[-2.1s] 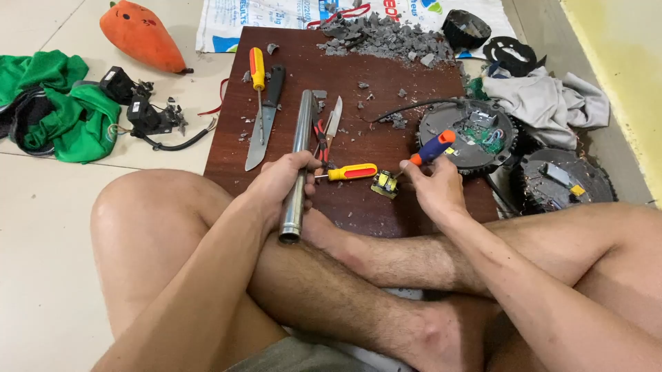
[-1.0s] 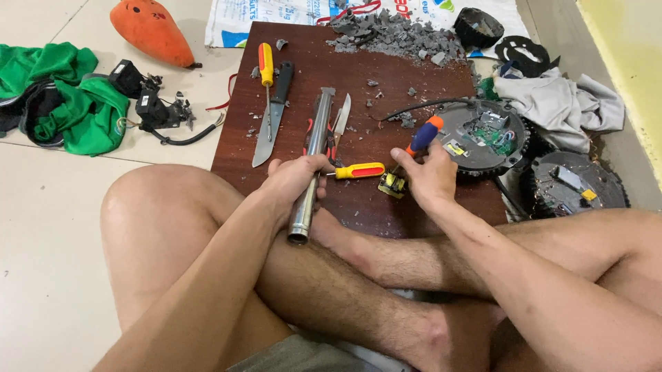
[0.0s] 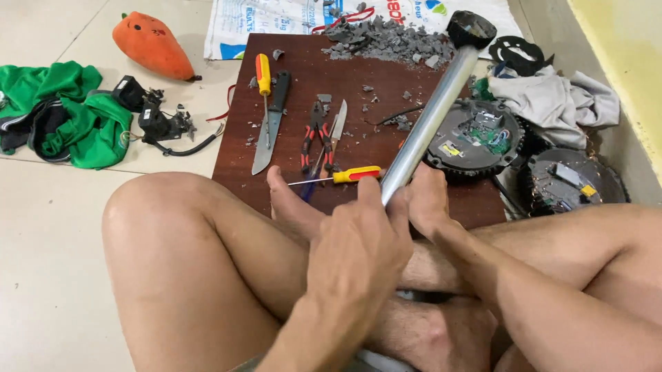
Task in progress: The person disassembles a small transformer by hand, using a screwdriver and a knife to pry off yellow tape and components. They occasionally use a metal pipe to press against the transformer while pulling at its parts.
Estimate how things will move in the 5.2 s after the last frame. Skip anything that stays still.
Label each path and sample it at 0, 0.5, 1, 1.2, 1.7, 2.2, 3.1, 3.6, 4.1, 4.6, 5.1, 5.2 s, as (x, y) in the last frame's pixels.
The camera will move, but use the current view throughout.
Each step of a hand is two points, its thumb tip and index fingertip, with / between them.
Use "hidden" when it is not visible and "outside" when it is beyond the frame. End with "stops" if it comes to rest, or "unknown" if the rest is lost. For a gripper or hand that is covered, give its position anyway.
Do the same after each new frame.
shiny metal pipe: (419, 139) (404, 161) (418, 148) (384, 145) (337, 141) (354, 164) stops
blue and orange screwdriver: hidden hidden hidden (419, 160) (415, 165) (404, 175) (387, 191) (409, 208) (412, 207) (376, 196) (378, 192) hidden
small yellow and black transformer: (391, 187) (391, 187) (391, 187) (391, 187) (402, 190) (400, 189) (398, 186) (416, 196) (416, 195) (391, 185) (409, 193) (409, 193)
left hand: (403, 194)/(377, 202) (398, 202)/(373, 213) (408, 190)/(379, 200) (379, 177)/(355, 183) (337, 151)/(324, 142) (416, 174)/(404, 174) (386, 195)/(379, 205) (407, 214)/(397, 216) (409, 217)/(395, 212) (378, 203)/(373, 206) (379, 198)/(367, 201) (390, 198)/(382, 183)
right hand: (390, 178)/(386, 179) (403, 180)/(402, 171) (410, 179)/(400, 183) (397, 163)/(406, 165) (403, 197)/(413, 175) (412, 194)/(414, 185) (402, 206)/(401, 180) (415, 202)/(413, 189) (417, 206)/(419, 192) (423, 187)/(431, 188) (446, 173)/(445, 172) (440, 178)/(441, 174)

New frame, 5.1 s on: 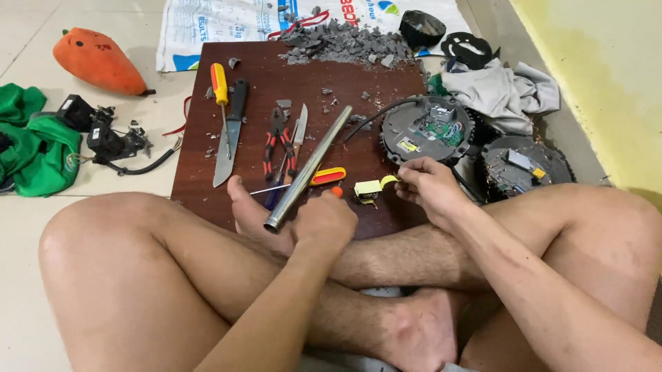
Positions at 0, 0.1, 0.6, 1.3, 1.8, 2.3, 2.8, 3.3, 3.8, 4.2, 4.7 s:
blue and orange screwdriver: (334, 195) hidden hidden hidden hidden hidden hidden (335, 220) stops
small yellow and black transformer: (367, 192) (367, 192) (361, 195) (345, 209) (346, 209) (359, 206) (353, 201) (323, 188) (345, 196) (358, 201) (386, 198)
strip of yellow tape: (387, 181) (388, 182) (386, 188) (343, 178) (353, 186) (363, 202) (383, 200) (394, 190) (371, 47) (354, 67) (354, 67)
left hand: (339, 200)/(328, 205) (348, 199)/(341, 185) (361, 205)/(356, 194) (350, 204)/(340, 201) (352, 206)/(339, 200) (366, 214)/(357, 200) (349, 196)/(337, 192) (308, 181)/(314, 192) (335, 189)/(335, 197) (347, 192)/(362, 216) (342, 206)/(328, 199)
right hand: (400, 169)/(401, 168) (397, 175)/(398, 171) (430, 157)/(420, 162) (411, 147)/(405, 149) (533, 144)/(513, 141) (368, 193)/(368, 203) (389, 182)/(387, 193) (398, 179)/(400, 184) (368, 111)/(372, 119) (362, 187)/(357, 183) (374, 180)/(373, 188)

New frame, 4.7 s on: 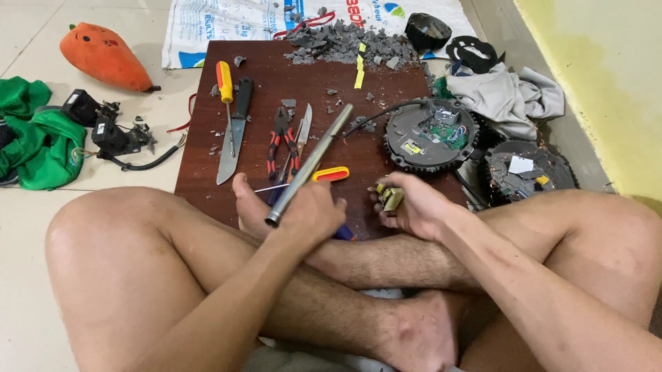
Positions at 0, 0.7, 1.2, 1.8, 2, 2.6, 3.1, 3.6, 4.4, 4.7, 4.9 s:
shiny metal pipe: (309, 164) (266, 132) (244, 146) stops
small yellow and black transformer: (390, 198) (378, 193) (378, 199) (381, 196) (381, 196) (377, 195) (374, 193) (376, 196) (371, 199) (373, 210) (368, 211)
yellow and red screwdriver: (318, 177) (318, 177) (318, 177) (318, 177) (314, 158) (308, 120) stops
thin translucent blue screwdriver: (280, 184) (280, 184) hidden hidden hidden (348, 224) (360, 226) (360, 217) (346, 222) (348, 239) (344, 238)
left hand: (345, 205)/(331, 198) (280, 161)/(274, 157) (286, 173)/(280, 170) (292, 178)/(272, 167) (293, 188)/(280, 176) (343, 242)/(347, 222) (352, 247)/(356, 230) (349, 240)/(358, 231) (340, 249)/(348, 232) (339, 269)/(347, 253) (332, 265)/(342, 256)
right hand: (379, 180)/(377, 189) (375, 182)/(376, 186) (373, 203)/(372, 191) (378, 197)/(383, 190) (379, 202)/(385, 189) (378, 204)/(386, 200) (378, 203)/(384, 200) (381, 206)/(389, 208) (366, 206)/(377, 201) (374, 228)/(384, 210) (366, 218)/(369, 191)

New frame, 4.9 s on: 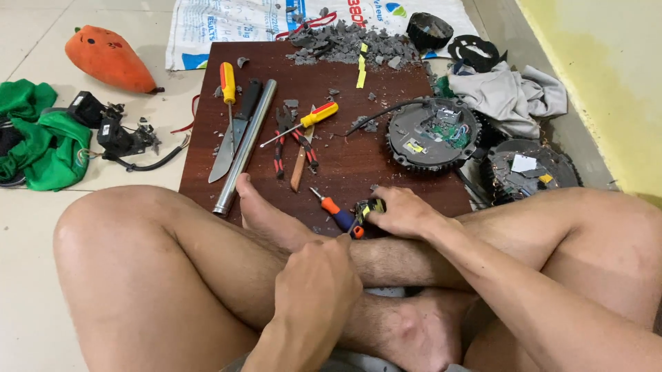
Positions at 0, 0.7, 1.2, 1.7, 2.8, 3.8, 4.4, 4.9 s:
shiny metal pipe: (245, 147) (245, 147) (245, 147) (245, 147) (245, 147) (323, 156) (371, 158) (358, 171)
blue and orange screwdriver: (338, 213) (338, 213) (342, 215) (338, 176) (388, 158) (375, 162) (383, 169) (381, 169)
thin translucent blue screwdriver: (346, 236) (410, 165) (446, 126) (388, 150) (365, 167) stops
left hand: (335, 262)/(345, 254) (366, 194)/(351, 184) (328, 210)/(329, 192) (344, 191)/(335, 192) (284, 156)/(269, 146) (316, 178)/(300, 200) (364, 200)/(337, 219) (351, 205)/(330, 218)
right hand: (369, 216)/(372, 190) (353, 203)/(367, 197) (388, 159)/(389, 169) (405, 202)/(408, 205) (376, 180)/(384, 172) (367, 182)/(379, 168) (373, 187)/(385, 180) (368, 189)/(382, 182)

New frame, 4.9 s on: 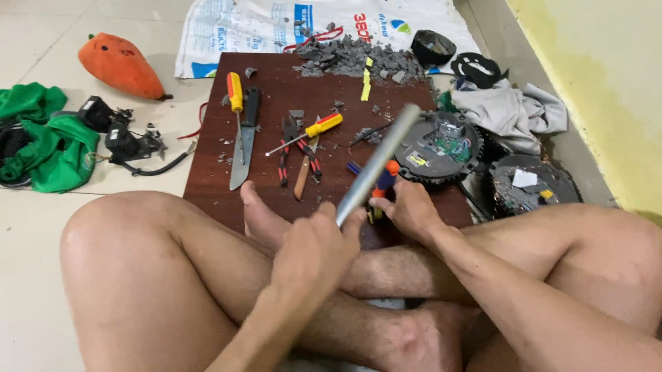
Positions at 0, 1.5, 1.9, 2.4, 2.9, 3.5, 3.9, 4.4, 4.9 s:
shiny metal pipe: (364, 183) (328, 164) stops
blue and orange screwdriver: (385, 181) (399, 182) stops
small yellow and black transformer: (376, 212) (380, 215) (372, 214) (369, 210) (368, 209) (351, 207) (356, 210) (371, 202) (368, 197)
left hand: (356, 216)/(335, 229) (370, 219)/(370, 213) (376, 209)/(360, 198) (367, 201)/(361, 194) (361, 199)/(360, 195) (348, 182)/(362, 202) (355, 179)/(371, 206) (374, 194)/(363, 199) (366, 197)/(360, 199)
right hand: (371, 201)/(385, 193) (387, 214)/(387, 202) (379, 201)/(378, 208) (364, 194)/(371, 199) (379, 191)/(377, 199) (368, 198)/(365, 186) (360, 206)/(359, 199) (384, 192)/(378, 189) (373, 195)/(373, 193)

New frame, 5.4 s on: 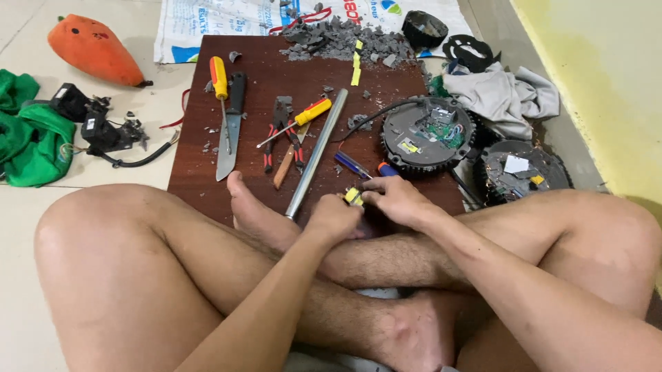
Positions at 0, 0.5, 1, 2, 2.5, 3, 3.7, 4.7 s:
shiny metal pipe: (318, 153) (318, 153) (318, 153) (318, 153) (309, 152) (311, 169) (329, 165) (320, 168)
blue and orange screwdriver: (390, 173) (395, 181) (395, 160) (388, 170) (389, 163) (364, 163) (417, 162) (388, 157)
left hand: (369, 213)/(362, 218) (309, 192)/(292, 175) (305, 192)/(296, 186) (302, 190)/(298, 184) (323, 174)/(313, 182) (318, 185)/(317, 188) (347, 199)/(355, 192) (347, 199)/(353, 202)
right hand: (362, 193)/(360, 186) (408, 200)/(411, 196) (384, 168)/(385, 170) (367, 184)/(374, 183) (370, 177)/(379, 177) (356, 179)/(370, 176) (400, 160)/(403, 168) (374, 173)/(387, 166)

